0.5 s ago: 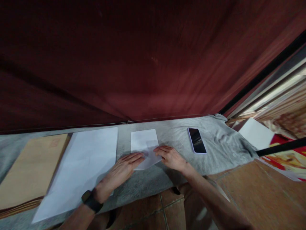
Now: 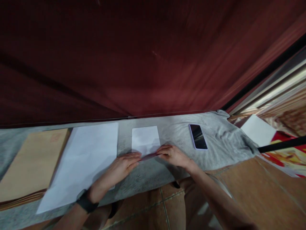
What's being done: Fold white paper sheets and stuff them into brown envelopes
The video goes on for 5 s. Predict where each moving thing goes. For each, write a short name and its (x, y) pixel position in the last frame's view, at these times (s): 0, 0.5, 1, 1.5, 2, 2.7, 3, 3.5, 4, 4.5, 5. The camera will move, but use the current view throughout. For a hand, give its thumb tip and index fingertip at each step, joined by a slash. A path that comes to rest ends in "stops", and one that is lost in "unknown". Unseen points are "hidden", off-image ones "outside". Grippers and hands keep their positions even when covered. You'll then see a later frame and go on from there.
folded white paper sheet: (146, 142) (145, 139) (145, 137) stops
left hand: (139, 164)/(144, 160) (137, 145)/(134, 149) (135, 138)/(134, 138) (134, 138)/(135, 135) (134, 136)/(135, 133) (135, 139)/(136, 135) (135, 137)/(135, 134) (135, 138)/(136, 135) (135, 138)/(136, 135) (135, 138)/(135, 134) (145, 143)/(142, 133)
right hand: (159, 156)/(155, 157) (157, 143)/(158, 146) (156, 137)/(158, 139) (156, 134)/(158, 135) (157, 134)/(158, 136) (158, 134)/(159, 136) (158, 134)/(160, 135) (158, 134)/(160, 133) (148, 141)/(150, 132) stops

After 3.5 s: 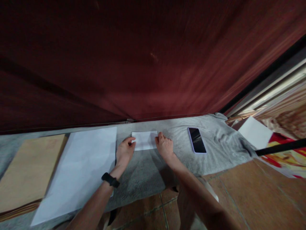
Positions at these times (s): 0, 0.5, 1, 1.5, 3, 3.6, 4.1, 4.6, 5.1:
folded white paper sheet: (145, 141) (144, 141) (144, 141) (145, 140) (145, 140) (145, 135) (147, 146) stops
left hand: (134, 143)/(135, 140) (134, 142)/(135, 139) (134, 143)/(134, 139) (145, 148)/(141, 137) (142, 148)/(135, 138) (134, 138)/(123, 125) (135, 151)/(142, 148) (136, 156)/(144, 144) (135, 155)/(141, 145)
right hand: (157, 138)/(159, 136) (147, 145)/(149, 136) (147, 145)/(149, 136) (149, 145)/(150, 135) (157, 139)/(157, 135) (157, 136)/(157, 137) (162, 147)/(152, 146) (144, 155)/(143, 143) (150, 156)/(153, 143)

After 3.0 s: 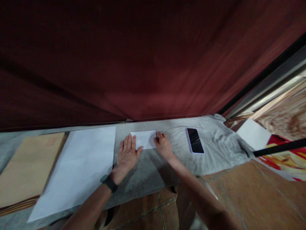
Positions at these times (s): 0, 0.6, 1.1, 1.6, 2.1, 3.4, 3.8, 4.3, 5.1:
folded white paper sheet: (144, 140) (143, 135) (146, 146) (143, 146) (144, 147) (149, 145) (150, 145) (152, 142) (146, 140)
left hand: (141, 148)/(134, 137) (132, 137)/(122, 124) (133, 150)/(140, 147) (134, 155)/(142, 144) (133, 155)/(139, 145) (145, 149)/(144, 150) (146, 152)/(142, 156) (146, 156)/(146, 152) (142, 150)/(142, 146)
right hand: (156, 139)/(155, 135) (156, 136)/(156, 137) (160, 147)/(150, 145) (142, 154)/(142, 143) (148, 156)/(152, 142) (153, 141)/(153, 140) (155, 137)/(155, 138) (153, 140)/(147, 143) (153, 141)/(153, 141)

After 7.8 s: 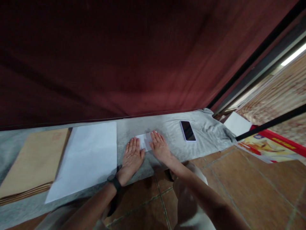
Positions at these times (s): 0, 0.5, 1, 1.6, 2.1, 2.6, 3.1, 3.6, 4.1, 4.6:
left hand: (143, 151)/(138, 140) (140, 150)/(138, 141) (139, 150)/(137, 141) (134, 143)/(139, 133) (144, 156)/(143, 145) (138, 151)/(133, 141) (148, 159)/(146, 146) (139, 150)/(137, 141) (138, 143)/(139, 139) (137, 139)/(134, 141)
right hand: (150, 144)/(151, 135) (154, 145)/(153, 138) (150, 137)/(147, 132) (152, 139)/(150, 141) (146, 147)/(143, 139) (152, 146)/(153, 136) (149, 147)/(149, 138) (150, 150)/(149, 140) (152, 149)/(150, 139) (160, 134)/(159, 130)

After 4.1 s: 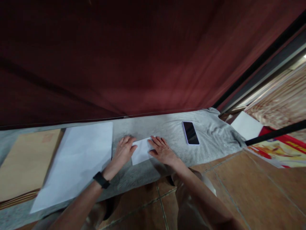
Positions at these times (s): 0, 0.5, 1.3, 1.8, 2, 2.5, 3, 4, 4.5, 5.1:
folded white paper sheet: (143, 150) (142, 141) (145, 147) (145, 137) (148, 139) (149, 138) (151, 150) (154, 153) (154, 151) (151, 150)
left hand: (135, 145)/(136, 141) (133, 142)/(130, 144) (138, 142)/(138, 141) (139, 145)/(139, 139) (140, 149)/(141, 144) (137, 141)/(138, 140) (140, 149)/(138, 145) (142, 152)/(143, 144) (149, 157)/(150, 147) (150, 159)/(148, 146)
right hand: (150, 153)/(149, 142) (160, 136)/(159, 132) (151, 147)/(150, 147) (153, 135)/(151, 139) (157, 134)/(157, 125) (159, 135)/(160, 137) (162, 149)/(163, 151) (147, 154)/(146, 145) (148, 156)/(145, 146) (154, 149)/(152, 142)

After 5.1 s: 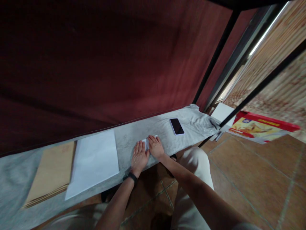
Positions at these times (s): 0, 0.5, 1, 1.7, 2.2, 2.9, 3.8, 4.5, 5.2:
left hand: (147, 152)/(145, 143) (146, 152)/(143, 143) (147, 151)/(142, 143) (144, 153)/(139, 146) (146, 155)/(143, 146) (145, 154)/(142, 146) (147, 154)/(145, 146) stops
right hand: (149, 144)/(147, 139) (149, 145)/(147, 139) (151, 145)/(150, 138) (148, 149)/(148, 141) (151, 147)/(152, 140) (150, 148)/(150, 140) (148, 148)/(148, 141) (160, 141)/(158, 135) (151, 146)/(150, 140)

